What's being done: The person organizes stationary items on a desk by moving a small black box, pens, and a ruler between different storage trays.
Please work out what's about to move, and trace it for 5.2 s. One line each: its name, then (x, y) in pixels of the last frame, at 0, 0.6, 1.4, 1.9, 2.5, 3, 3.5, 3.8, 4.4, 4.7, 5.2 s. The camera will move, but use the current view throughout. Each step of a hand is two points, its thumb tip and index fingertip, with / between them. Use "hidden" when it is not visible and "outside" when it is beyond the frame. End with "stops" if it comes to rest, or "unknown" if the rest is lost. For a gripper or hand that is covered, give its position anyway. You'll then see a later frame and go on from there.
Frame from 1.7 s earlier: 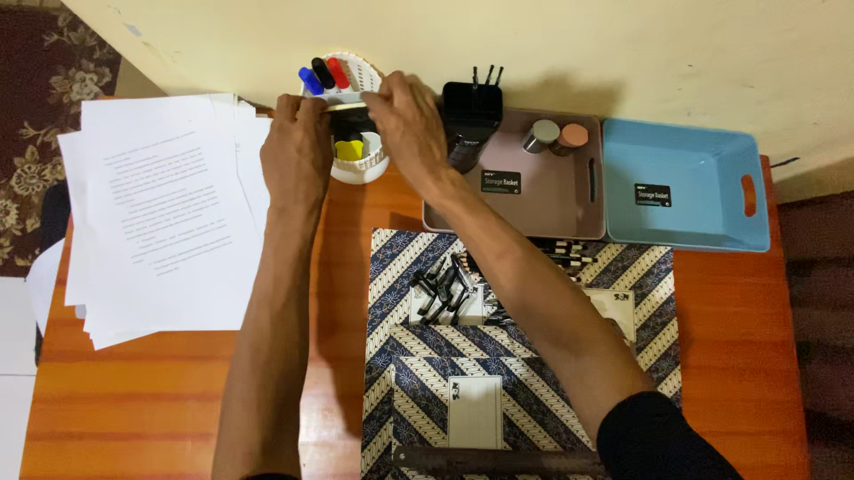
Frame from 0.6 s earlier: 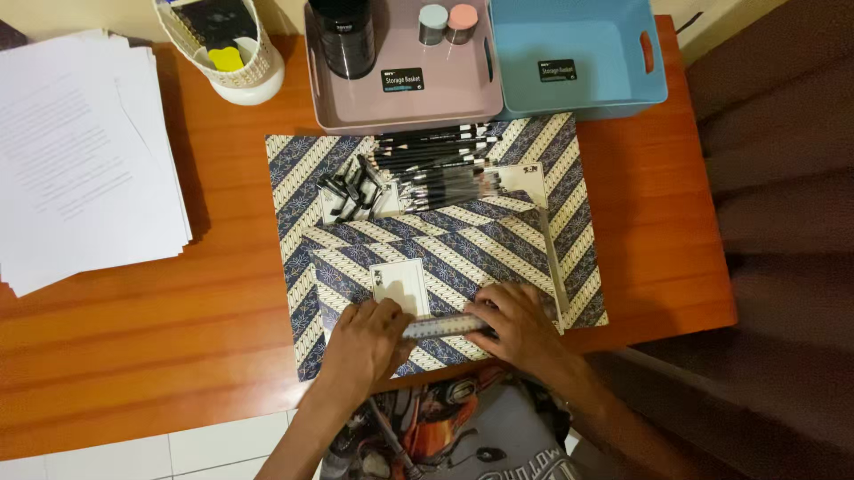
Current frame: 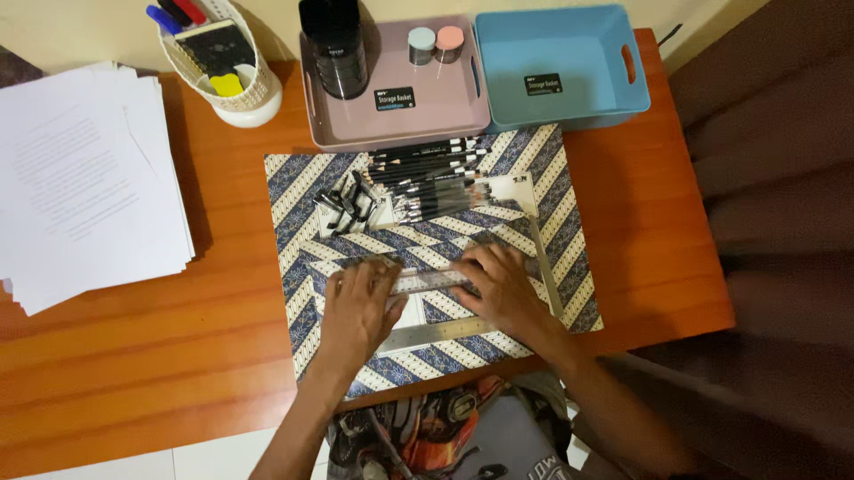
steel ruler: (434, 332) (439, 335) (415, 253) (408, 248) (403, 246) (410, 247) (411, 246) (415, 240) (415, 240) (417, 242) (421, 248)
clear plastic ruler: (430, 280) (447, 292) stops
left hand: (403, 300)/(396, 266) (423, 349)/(425, 321) (407, 266)/(419, 220) (396, 257)/(411, 212) (386, 259)/(403, 214) (397, 262)/(412, 214) (447, 275)/(441, 227) (390, 266)/(379, 222) (344, 265)/(308, 224) (362, 267)/(320, 216) (424, 285)/(410, 234)
right hand: (454, 297)/(454, 268) (450, 346)/(448, 300) (431, 286)/(440, 230) (433, 280)/(445, 220) (477, 263)/(496, 210) (465, 257)/(476, 206) (465, 249)/(460, 225) (471, 246)/(469, 223) (482, 244)/(478, 222) (482, 245)/(476, 220) (475, 251)/(463, 225)

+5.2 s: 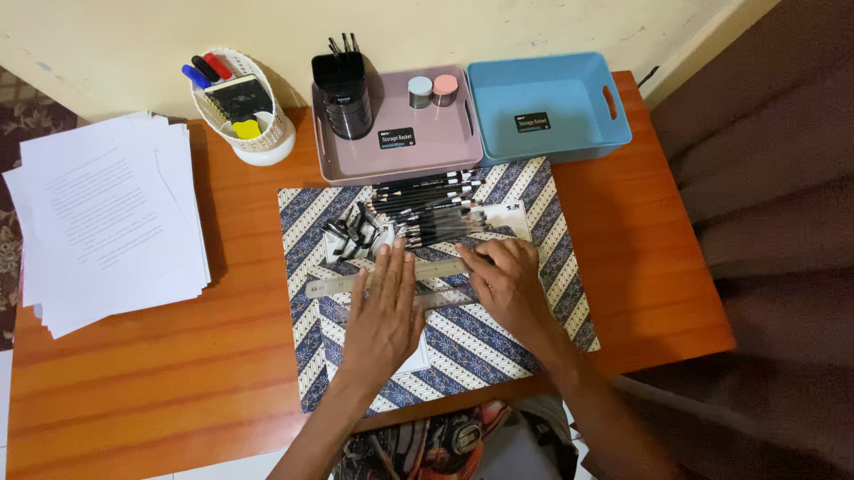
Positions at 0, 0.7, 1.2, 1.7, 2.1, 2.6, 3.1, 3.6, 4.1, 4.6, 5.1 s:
left hand: (423, 303)/(408, 255) (361, 290)/(328, 245) (452, 308)/(439, 255) (386, 304)/(360, 253) (393, 283)/(407, 261) (392, 277)/(403, 260) (408, 286)/(408, 254) (417, 289)/(419, 249) (413, 287)/(412, 250) (409, 288)/(407, 249) (453, 296)/(442, 249)
right hand: (470, 270)/(458, 247) (474, 272)/(471, 259) (465, 273)/(466, 264) (471, 276)/(476, 266) (461, 278)/(468, 258) (445, 289)/(456, 235) (511, 264)/(545, 209) (441, 299)/(435, 253) (481, 287)/(501, 237) (455, 283)/(465, 234) (455, 272)/(453, 237)

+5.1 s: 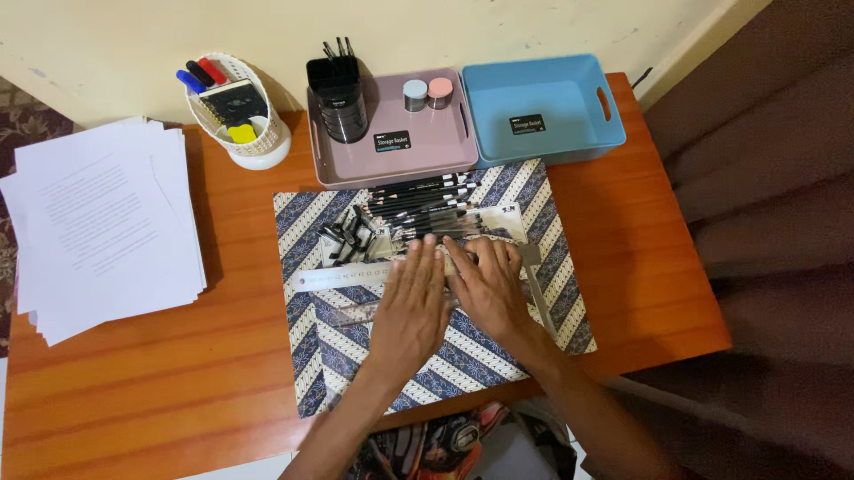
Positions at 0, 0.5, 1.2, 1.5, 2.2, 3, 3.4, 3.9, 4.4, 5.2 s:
steel ruler: (416, 268) (426, 265) (423, 276) (419, 272) (414, 273) (419, 276) (422, 271) (416, 272) (371, 186) (368, 120)
left hand: (450, 298)/(438, 251) (365, 288)/(337, 247) (416, 284)/(414, 269) (402, 286)/(408, 275) (396, 280)/(389, 281) (439, 300)/(428, 252) (361, 295)/(339, 252) (393, 291)/(389, 253) (351, 203)/(353, 164) (345, 133)/(349, 118)
right hand: (452, 274)/(449, 239) (462, 277)/(462, 239) (455, 282)/(449, 268) (425, 305)/(430, 253) (497, 264)/(518, 215) (453, 277)/(456, 257) (463, 275)/(461, 252) (454, 282)/(448, 247) (406, 193)/(395, 169) (406, 126)/(386, 110)

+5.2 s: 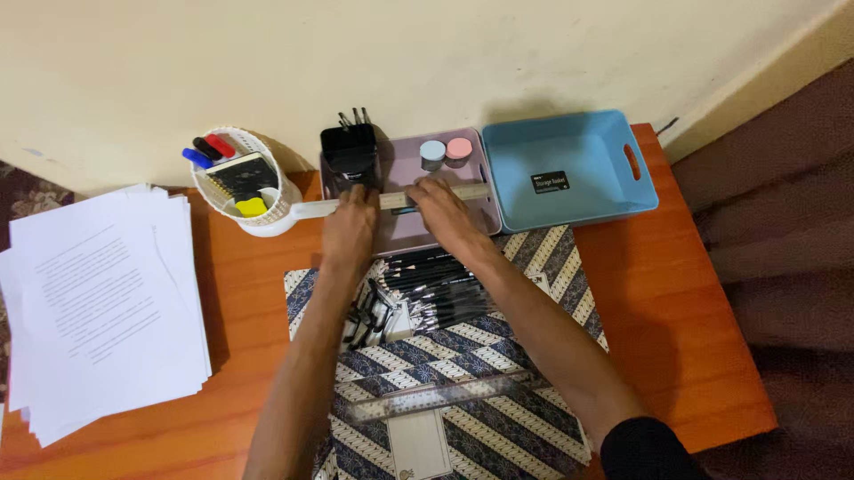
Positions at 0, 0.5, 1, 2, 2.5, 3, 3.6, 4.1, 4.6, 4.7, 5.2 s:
clear plastic ruler: (443, 396) (443, 396) (443, 396) (451, 387) (453, 391) (450, 376) (445, 369) (438, 366) (445, 369) stops
left hand: (365, 215)/(370, 199) (374, 214)/(373, 203) (376, 215)/(376, 206) (420, 412)/(413, 378) (430, 439)/(431, 406) (452, 415)/(450, 382) (450, 423)/(446, 391) (437, 422)/(433, 390) (446, 424)/(441, 386) (458, 421)/(447, 380) (452, 420)/(438, 373)
right hand: (429, 207)/(409, 191) (421, 202)/(407, 189) (419, 203)/(408, 186) (494, 390)/(495, 362) (488, 431)/(487, 398) (461, 423)/(472, 366) (497, 408)/(516, 358) (536, 382)/(573, 328) (499, 384)/(480, 358) stops

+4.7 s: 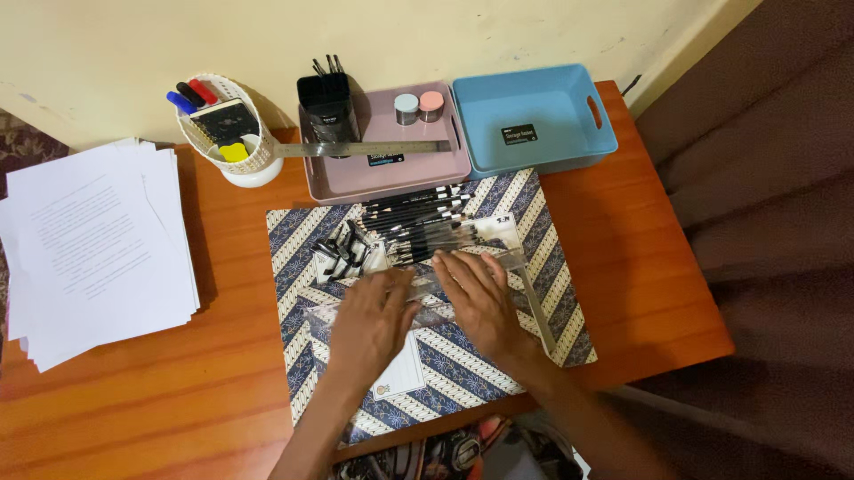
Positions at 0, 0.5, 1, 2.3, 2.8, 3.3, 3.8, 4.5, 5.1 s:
left hand: (419, 305)/(409, 269) (415, 307)/(402, 266) (350, 306)/(327, 266) (381, 299)/(392, 280) (404, 295)/(413, 280) (438, 309)/(424, 260) (372, 306)/(352, 265) (405, 303)/(408, 262) (406, 298)/(407, 263)
right hand: (460, 285)/(440, 259) (460, 280)/(445, 256) (470, 272)/(458, 251) (478, 285)/(497, 237) (439, 282)/(439, 259) (446, 283)/(443, 266) (459, 282)/(453, 263) (438, 303)/(433, 257) (423, 318)/(425, 266)

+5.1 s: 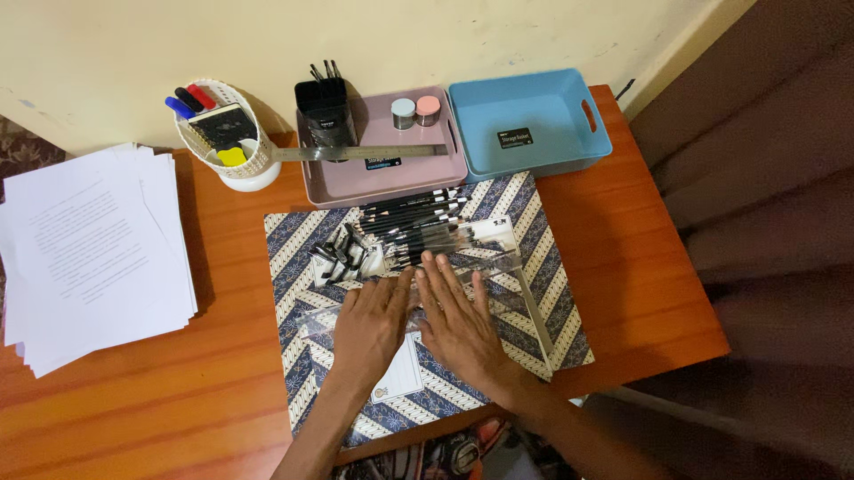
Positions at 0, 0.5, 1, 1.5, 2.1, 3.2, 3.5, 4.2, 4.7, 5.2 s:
left hand: (404, 303)/(406, 267) (397, 303)/(395, 269) (408, 301)/(405, 267) (440, 311)/(435, 265) (380, 311)/(359, 268) (398, 306)/(402, 293) (393, 301)/(402, 289) (405, 304)/(402, 300) (426, 314)/(412, 268) (359, 305)/(355, 268)
right hand: (422, 323)/(423, 270) (470, 297)/(484, 246) (443, 298)/(443, 256) (447, 286)/(439, 256) (451, 288)/(449, 251) (417, 315)/(414, 265) (438, 304)/(443, 255) (443, 301)/(446, 263) (443, 297)/(441, 269) (443, 287)/(438, 259)

